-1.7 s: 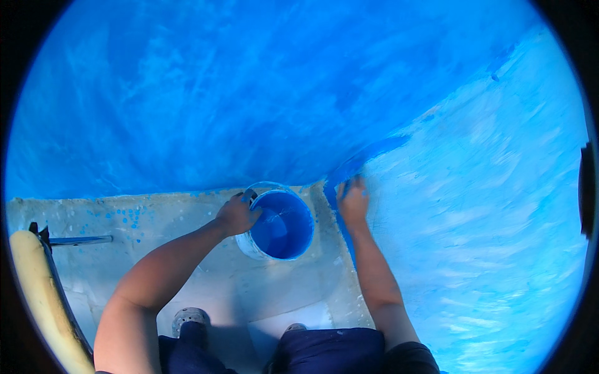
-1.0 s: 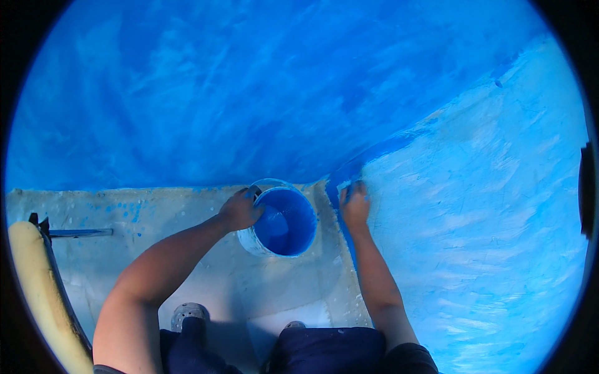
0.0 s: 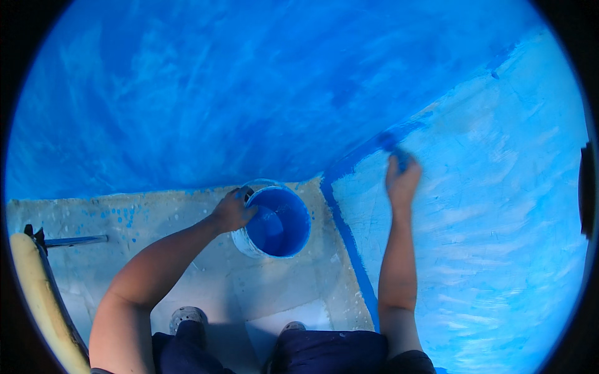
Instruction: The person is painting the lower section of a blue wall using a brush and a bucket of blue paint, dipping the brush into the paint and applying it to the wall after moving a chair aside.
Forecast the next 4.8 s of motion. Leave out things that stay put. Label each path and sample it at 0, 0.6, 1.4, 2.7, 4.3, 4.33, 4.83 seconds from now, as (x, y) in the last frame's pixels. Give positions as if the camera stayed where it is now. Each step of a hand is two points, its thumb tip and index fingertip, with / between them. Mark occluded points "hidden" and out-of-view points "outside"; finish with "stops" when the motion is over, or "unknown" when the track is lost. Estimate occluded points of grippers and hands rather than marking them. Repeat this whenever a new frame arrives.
blue paintbrush: (395, 151) (358, 175) (409, 158) (406, 152) (347, 184) (343, 186) (286, 214)
right hand: (392, 155)/(394, 155) (356, 178)/(360, 176) (403, 167)/(405, 166) (396, 167)/(399, 151) (345, 188)/(346, 183) (341, 189)/(342, 185) (284, 221)/(285, 215)

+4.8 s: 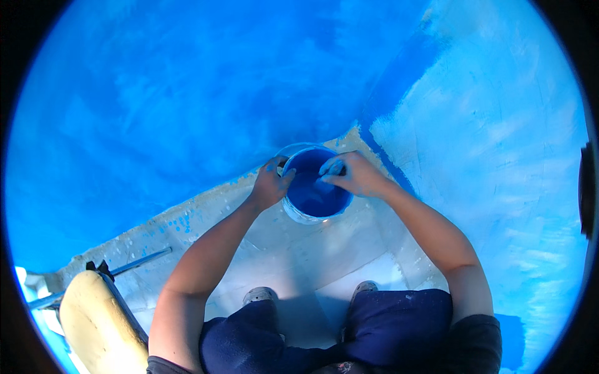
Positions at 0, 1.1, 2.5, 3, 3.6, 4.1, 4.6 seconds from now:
white bucket of blue paint: (316, 185) (344, 171) (410, 209) (398, 215) (392, 214) (375, 200) (326, 172)
blue paintbrush: (328, 172) (402, 143) (460, 219) (430, 267) (439, 243) (428, 216) (411, 175)
left hand: (294, 170)/(290, 161) (333, 156)/(320, 141) (398, 187)/(403, 173) (390, 190)/(394, 178) (382, 185)/(387, 168) (364, 174)/(364, 154) (318, 157)/(320, 141)
right hand: (327, 180)/(328, 174) (415, 136)/(411, 135) (470, 220)/(467, 225) (446, 284)/(441, 281) (453, 263)/(453, 259) (439, 237)/(436, 232) (416, 197)/(415, 191)

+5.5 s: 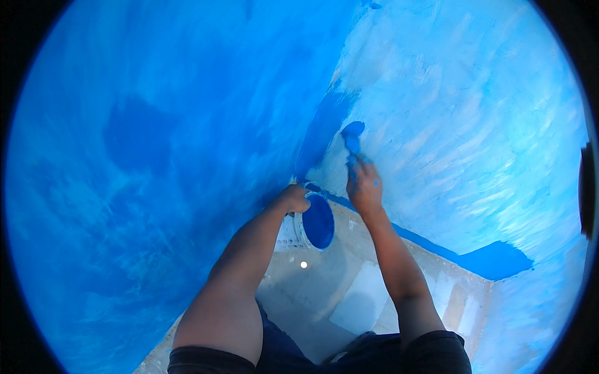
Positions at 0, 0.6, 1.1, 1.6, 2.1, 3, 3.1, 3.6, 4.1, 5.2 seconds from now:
white bucket of blue paint: (306, 223) (303, 219) (303, 220) (305, 218) (301, 216) (302, 217) (302, 218) (302, 218) (293, 221) (298, 218)
blue paintbrush: (354, 147) (367, 123) (350, 140) (339, 154) (323, 158) (339, 145) (343, 153) (338, 199) (308, 221) (324, 210)
left hand: (302, 204)/(301, 183) (297, 203)/(292, 180) (298, 208)/(290, 202) (302, 206)/(295, 209) (297, 207)/(291, 207) (302, 191)/(299, 197) (299, 193)/(297, 196) (284, 206)/(284, 179) (272, 210)/(285, 192) (278, 226)/(288, 186)
right hand: (352, 168)/(352, 161) (368, 139)/(366, 127) (351, 152)/(350, 142) (344, 162)/(340, 154) (327, 165)/(322, 155) (343, 166)/(341, 159) (346, 174)/(345, 167) (346, 202)/(346, 198) (308, 224)/(310, 220) (337, 212)/(332, 213)

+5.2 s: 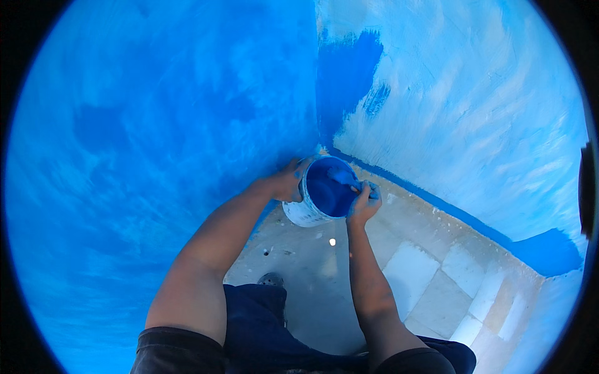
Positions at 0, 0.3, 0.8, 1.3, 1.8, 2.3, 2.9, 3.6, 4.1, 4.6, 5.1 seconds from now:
white bucket of blue paint: (321, 191) (319, 191) (318, 191) (317, 193) (324, 193) (340, 193) (336, 191) (334, 190) (325, 191) (333, 197) (333, 196)
blue paintbrush: (352, 181) (350, 181) (350, 181) (361, 175) (383, 123) (401, 96) (387, 96) (375, 141) (382, 132) (362, 185) (356, 190)
left hand: (299, 200)/(309, 156) (301, 204)/(304, 160) (309, 189)/(310, 158) (319, 181)/(308, 165) (330, 173)/(321, 161) (343, 170)/(336, 159) (331, 171)/(326, 161) (329, 170)/(323, 159) (319, 169)/(314, 158) (343, 173)/(337, 161) (339, 173)/(335, 159)
right hand: (366, 183)/(362, 184) (364, 180)/(359, 181) (366, 181)/(361, 184) (376, 187)/(375, 184) (386, 149)/(381, 136) (406, 124)/(399, 110) (392, 125)/(381, 111) (383, 157)/(376, 145) (387, 162)/(380, 152) (362, 186)/(363, 185) (353, 193)/(354, 192)

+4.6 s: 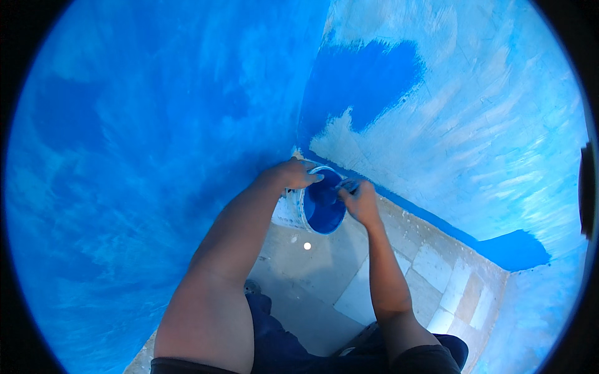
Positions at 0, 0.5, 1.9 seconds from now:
white bucket of blue paint: (312, 200) (310, 199) (301, 194)
blue paintbrush: (342, 189) (334, 194) (376, 130)
left hand: (323, 177)/(315, 164) (319, 176)/(312, 162) (287, 177)/(284, 166)
right hand: (342, 190)/(342, 189) (331, 197)/(332, 195) (376, 147)/(376, 135)

